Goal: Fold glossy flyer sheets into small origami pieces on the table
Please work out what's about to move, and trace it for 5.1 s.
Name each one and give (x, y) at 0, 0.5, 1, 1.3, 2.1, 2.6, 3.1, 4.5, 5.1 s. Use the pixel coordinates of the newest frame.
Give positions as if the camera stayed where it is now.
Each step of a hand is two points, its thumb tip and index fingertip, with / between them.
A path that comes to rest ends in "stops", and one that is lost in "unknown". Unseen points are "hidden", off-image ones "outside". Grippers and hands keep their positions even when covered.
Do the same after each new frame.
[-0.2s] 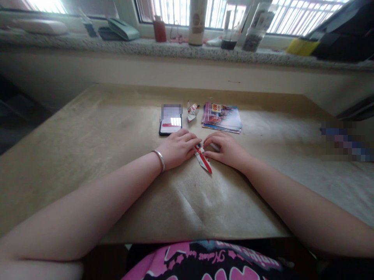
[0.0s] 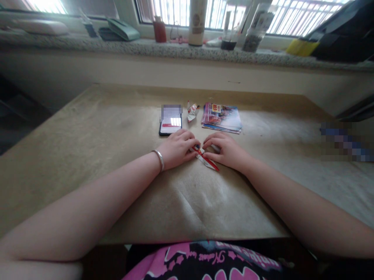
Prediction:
red and white folded flyer paper: (205, 158) (203, 156) (201, 155) (202, 156) (202, 157) (204, 157) (203, 158) (205, 143) (206, 140)
left hand: (198, 153)/(199, 146) (198, 154)/(200, 151) (199, 151)/(200, 150) (200, 155)/(201, 150) (199, 153)/(196, 154) (201, 157)/(197, 154) (200, 157)/(199, 156) (203, 148)/(196, 149) (203, 148)/(202, 142)
right hand: (204, 155)/(203, 150) (202, 156)/(203, 152) (203, 156)/(206, 157) (204, 156)/(208, 156) (205, 160)/(207, 158) (207, 162)/(209, 157) (208, 161)/(211, 156) (205, 146)/(209, 132) (203, 143)/(210, 133)

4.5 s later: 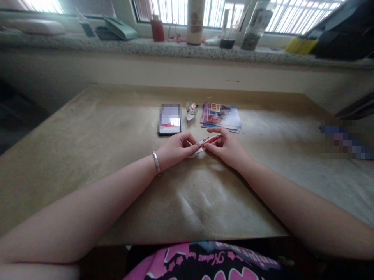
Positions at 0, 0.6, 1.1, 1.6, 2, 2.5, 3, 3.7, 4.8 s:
red and white folded flyer paper: (204, 143) (205, 140) (207, 140) (209, 152) (202, 154) (202, 155) (202, 150) (203, 150) (201, 147)
left hand: (202, 148)/(195, 149) (202, 148)/(201, 142) (201, 145)/(199, 143) (200, 147)/(199, 149) (198, 153)/(196, 152) (197, 154)/(197, 154) (200, 157)/(196, 155) (200, 150)/(196, 153) (197, 151)/(196, 153)
right hand: (204, 146)/(208, 131) (202, 142)/(209, 133) (201, 145)/(203, 145) (209, 146)/(206, 149) (205, 153)/(206, 153) stops

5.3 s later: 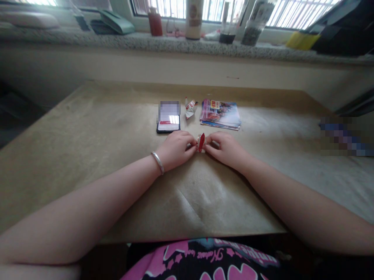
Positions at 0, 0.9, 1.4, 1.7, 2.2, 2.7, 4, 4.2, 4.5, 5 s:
left hand: (196, 147)/(194, 150) (197, 148)/(193, 149) (193, 149)/(198, 150) (194, 150)/(198, 150) (194, 150)/(198, 150) (194, 151)/(198, 151) (191, 154)/(202, 153) (191, 155)/(201, 153) (191, 152)/(201, 151) (195, 151)/(200, 153)

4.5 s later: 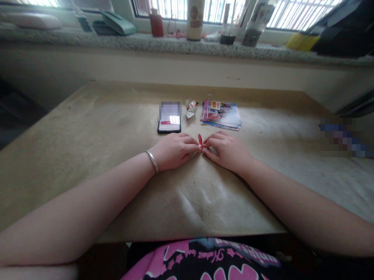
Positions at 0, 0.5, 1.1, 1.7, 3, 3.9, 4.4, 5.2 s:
red and white folded flyer paper: (200, 144) (200, 147) (201, 149) stops
left hand: (191, 152)/(201, 151) (196, 151)/(201, 153) (196, 152)/(198, 152) (195, 148)/(195, 149) (198, 151)/(197, 151) (195, 149)/(192, 151) (195, 150)/(191, 154) (196, 151)/(197, 149)
right hand: (204, 151)/(205, 150) (207, 149)/(205, 151) (204, 155)/(206, 152) (208, 148)/(208, 151) (206, 152)/(207, 151) (206, 152)/(210, 154) (209, 152)/(212, 155) (209, 149)/(209, 152)

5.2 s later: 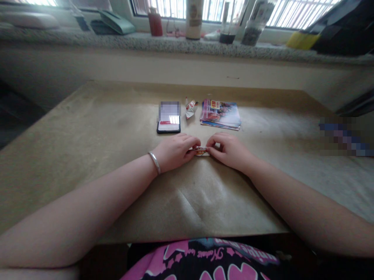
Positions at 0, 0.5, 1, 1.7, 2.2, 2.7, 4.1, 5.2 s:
red and white folded flyer paper: (202, 151) (203, 149) (200, 150) (200, 150) (199, 149) (200, 152) (199, 139) (201, 143)
left hand: (196, 152)/(196, 149) (198, 150)/(199, 151) (195, 148)/(196, 149) (194, 154)/(194, 154) (196, 150)/(194, 145) (195, 152)/(196, 145) (200, 145)/(199, 146) (199, 145)/(195, 146)
right hand: (209, 149)/(209, 152) (206, 147)/(204, 147) (208, 150)/(204, 150) (204, 152)/(202, 149) (202, 151)/(199, 145) (204, 155)/(204, 150) (198, 148)/(207, 150) (199, 150)/(201, 151)

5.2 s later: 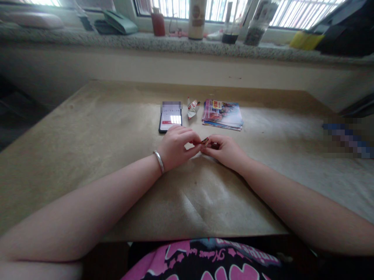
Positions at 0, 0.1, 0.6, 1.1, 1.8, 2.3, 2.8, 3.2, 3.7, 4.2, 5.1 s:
red and white folded flyer paper: (204, 143) (204, 143) (200, 146) (199, 150) (201, 150) (203, 152) (202, 153) (202, 157) (201, 157) (200, 154) (199, 147)
left hand: (202, 145)/(197, 146) (202, 144)/(196, 146) (203, 143)/(200, 147) (203, 144)/(198, 146) (203, 146)/(201, 147) (205, 153)/(201, 147) (208, 157)/(202, 148) (207, 161)/(201, 147) (207, 161)/(202, 149) (207, 156)/(206, 152) (207, 144)/(202, 147)
right hand: (201, 150)/(203, 151) (202, 148)/(202, 148) (205, 147)/(206, 151) (204, 145)/(204, 143) (209, 147)/(210, 147) (206, 143)/(210, 143) (207, 148)/(207, 143) (206, 152)/(207, 147) (207, 155)/(209, 150) (211, 152)/(211, 154) (209, 143)/(208, 145)

